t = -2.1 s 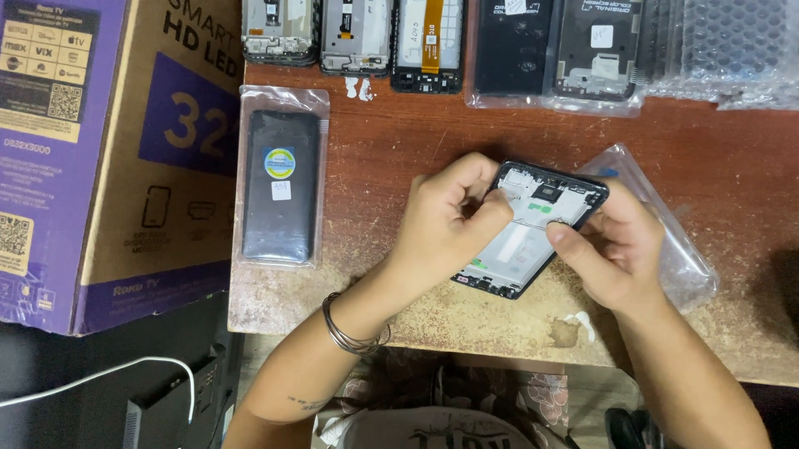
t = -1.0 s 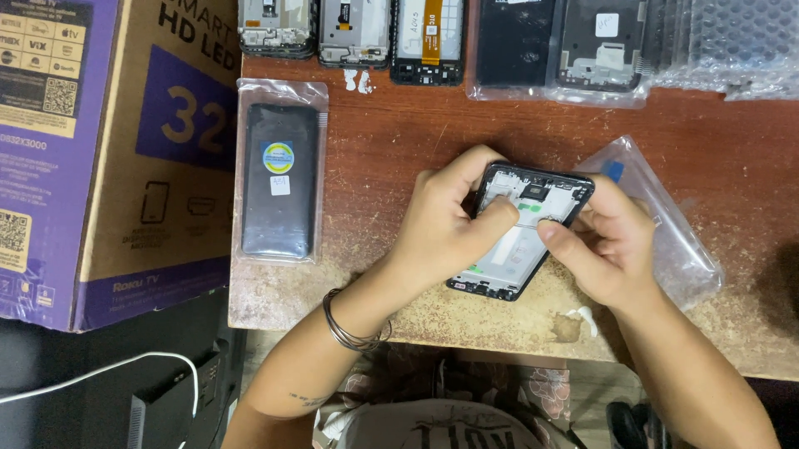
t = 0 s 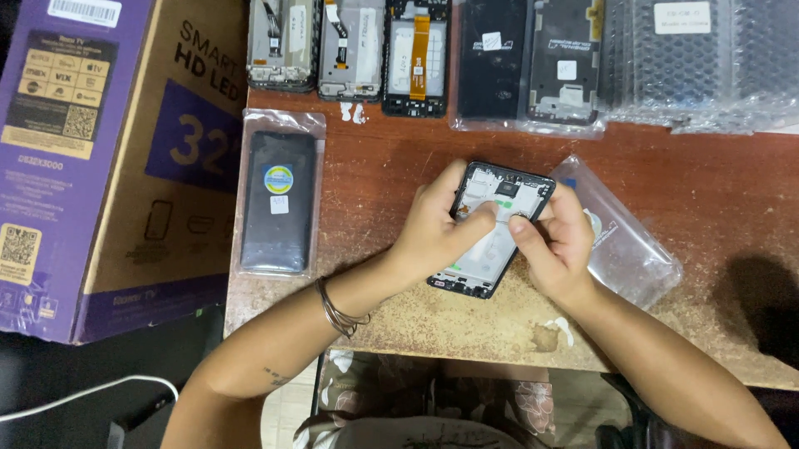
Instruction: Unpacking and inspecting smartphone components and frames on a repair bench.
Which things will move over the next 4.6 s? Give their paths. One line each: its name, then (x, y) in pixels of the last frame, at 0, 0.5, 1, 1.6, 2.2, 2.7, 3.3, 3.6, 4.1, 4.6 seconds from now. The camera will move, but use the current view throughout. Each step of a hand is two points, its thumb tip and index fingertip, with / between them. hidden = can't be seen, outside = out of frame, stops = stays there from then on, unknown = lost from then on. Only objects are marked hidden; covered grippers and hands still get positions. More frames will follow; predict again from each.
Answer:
black phone screen assembly with silver backing: (492, 229) (496, 237) (498, 238) (499, 236) (504, 227) (509, 216) stops
left hand: (491, 204)/(485, 192) (490, 217)/(479, 209) (490, 217)/(481, 209) (491, 215)/(476, 210) (484, 216)/(493, 196) (482, 202)/(491, 193) (477, 199)/(492, 183) (479, 203)/(499, 172) stops
right hand: (512, 219)/(519, 181) (517, 230)/(523, 193) (516, 231)/(522, 194) (515, 229)/(522, 190) (530, 218)/(541, 171) (539, 207)/(554, 159) (539, 202)/(548, 157) (539, 196)/(547, 155) (534, 200)/(541, 158) (534, 199)/(540, 159)

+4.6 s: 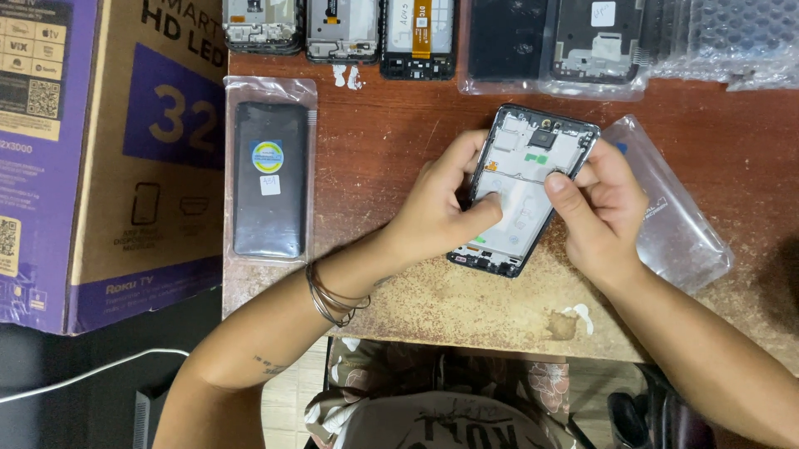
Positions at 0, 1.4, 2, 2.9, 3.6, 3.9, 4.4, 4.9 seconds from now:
black phone screen assembly with silver backing: (522, 191) (500, 149) (506, 151) (529, 160) (523, 154) (524, 152) (528, 157) (486, 189)
left hand: (495, 194)/(511, 143) (475, 160)/(458, 86) (479, 164)/(460, 89) (498, 196)/(480, 103) (496, 182)/(466, 88) (498, 180)/(463, 87) (500, 188)/(483, 107) (516, 217)/(486, 107)
right hand: (554, 176)/(564, 127) (513, 206)/(508, 162) (519, 207)/(514, 169) (529, 196)/(531, 166) (533, 196)/(538, 178) (535, 201)/(536, 175) (538, 205)/(537, 182) (496, 276)/(506, 185)

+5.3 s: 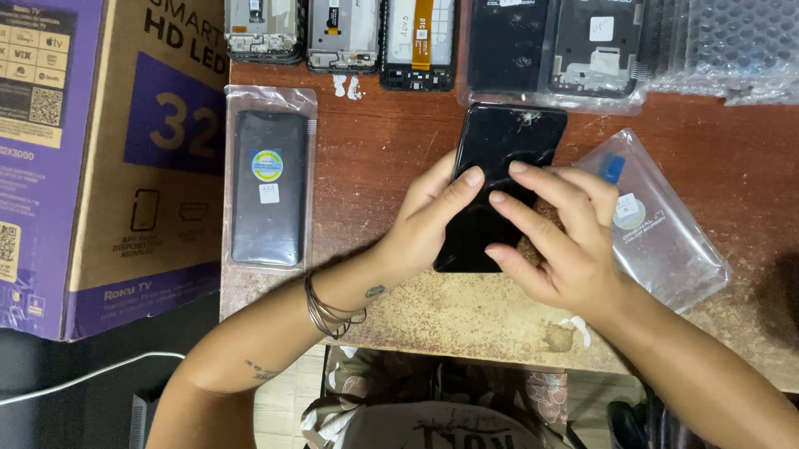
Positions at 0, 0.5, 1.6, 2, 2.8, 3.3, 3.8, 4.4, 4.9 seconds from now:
black phone screen assembly with silver backing: (499, 188) (489, 182) (470, 156) (452, 118) (411, 110) (440, 130) (556, 193) (565, 212) (568, 223)
clear plastic bag with blue tape: (645, 222) (645, 222) (625, 224) (602, 230) (579, 220) (565, 220) (567, 219) (548, 232) (551, 240)
left hand: (479, 174)/(505, 146) (448, 147)/(484, 124) (463, 140)/(451, 103) (418, 121)/(400, 94) (374, 140)/(342, 97) (420, 156)/(379, 105) (454, 161)/(501, 171) (508, 209)/(515, 166) (510, 212)/(512, 185)
right hand: (490, 249)/(496, 197) (533, 195)/(550, 138) (579, 249)/(663, 120) (567, 265)/(580, 163) (527, 253)/(608, 133) (515, 244)/(593, 156) (518, 241)/(599, 148) (509, 241)/(579, 171) (501, 250)/(563, 178)

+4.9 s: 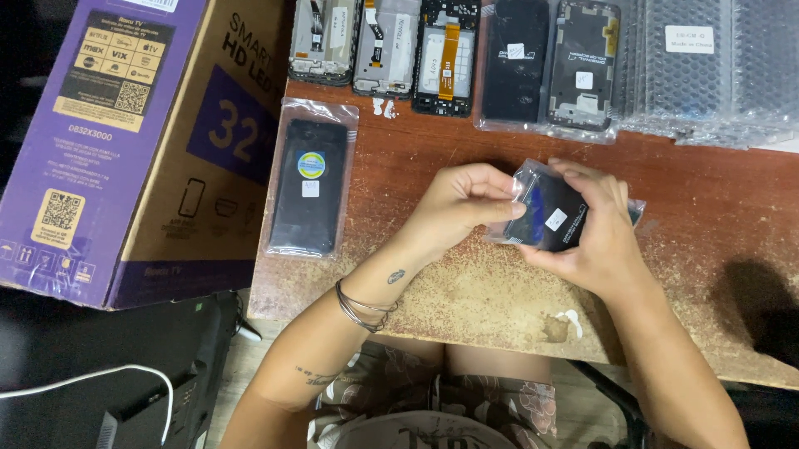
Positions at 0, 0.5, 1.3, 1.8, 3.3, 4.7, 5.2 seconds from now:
black phone screen assembly with silver backing: (569, 215) (579, 194) (525, 202) (531, 201) (521, 186) (391, 198) (391, 198)
clear plastic bag with blue tape: (562, 217) (580, 192) (530, 194) (534, 191) (520, 181) (391, 194) (391, 194)
purple-edged phone midframe: (584, 64) (584, 64) (584, 64) (584, 64) (584, 64) (570, 173) (553, 183)
clear plastic bag with yellow round sticker: (584, 67) (584, 67) (584, 67) (584, 67) (584, 67) (573, 174) (554, 183)
left hand: (523, 206)/(522, 187) (542, 223)/(547, 177) (498, 162)/(503, 152) (523, 194)/(519, 175) (565, 268)/(553, 158) (449, 178)/(453, 153) (453, 181)/(445, 160)
right hand: (513, 241)/(567, 176) (538, 217)/(649, 148) (542, 219)/(556, 181) (547, 215)/(559, 186) (526, 220)/(531, 183) (623, 183)/(633, 177) (628, 178)/(623, 155)

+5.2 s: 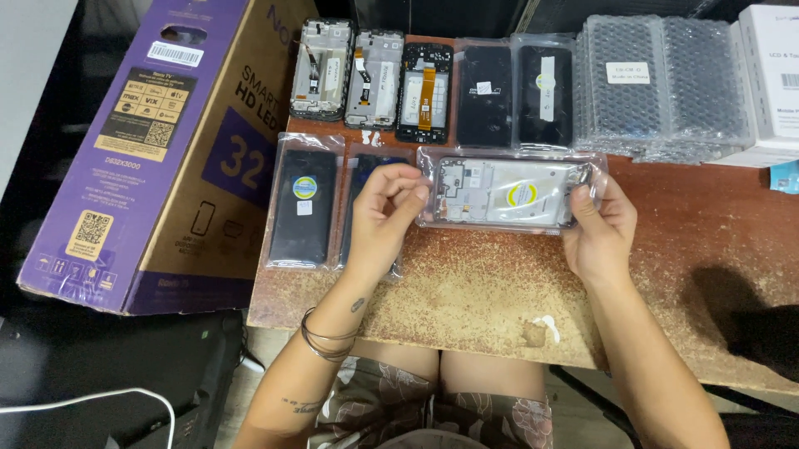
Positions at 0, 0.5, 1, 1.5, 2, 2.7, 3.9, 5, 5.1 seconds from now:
purple-edged phone midframe: (514, 192) (493, 185) (493, 194) (604, 175) (754, 183) (563, 182) (667, 155) (663, 133) (660, 131)
clear plastic bag with yellow round sticker: (512, 190) (484, 182) (482, 187) (476, 167) (501, 190) (667, 170) stops
left hand: (425, 191)/(419, 174) (406, 180)/(384, 173) (407, 179)/(390, 176) (400, 181)/(387, 180) (425, 218)/(445, 232) (494, 150)/(473, 159) (588, 212)/(611, 168) (542, 217)/(600, 150) (530, 220)/(593, 147)
right hand: (583, 186)/(578, 168) (563, 188)/(570, 176) (548, 204)/(553, 189) (673, 163)/(672, 170) (798, 198)/outside (660, 133)/(649, 120) (693, 133)/(728, 133) (702, 117)/(737, 112) (716, 109)/(743, 105)

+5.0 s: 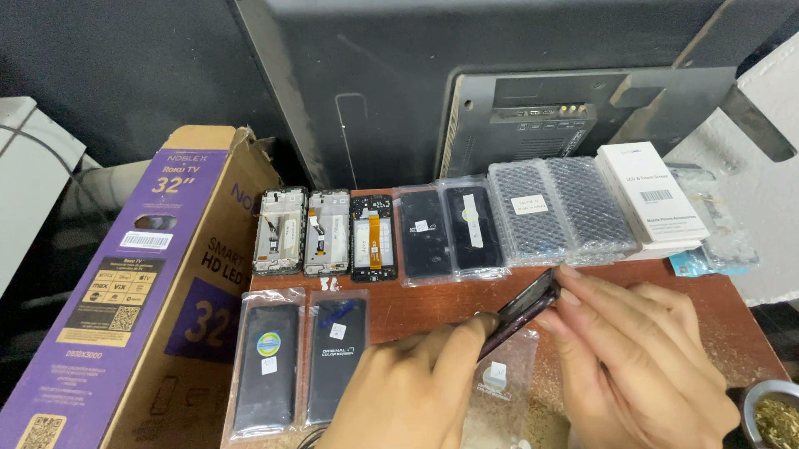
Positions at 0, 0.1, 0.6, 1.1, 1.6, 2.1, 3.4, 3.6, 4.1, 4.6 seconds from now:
purple-edged phone midframe: (518, 314) (517, 311) (513, 305) (507, 315) (517, 332) (513, 327) (494, 341) (495, 340) (486, 332) (471, 327)
left hand: (458, 381)/(487, 319) (450, 382)/(483, 314) (454, 365)/(483, 307) (480, 361)/(490, 322) (472, 317)/(478, 307) (466, 310)/(489, 302) (465, 306)/(458, 263) (469, 306)/(461, 267) (480, 319)/(462, 267) (462, 312)/(464, 300)
right hand: (539, 302)/(556, 303) (545, 298)/(557, 298) (552, 294)/(564, 285) (537, 294)/(567, 289) (522, 328)/(566, 285) (521, 315)/(553, 290) (527, 321)/(534, 269) (534, 320)/(537, 268) (516, 323)/(522, 278) (492, 329)/(499, 293)

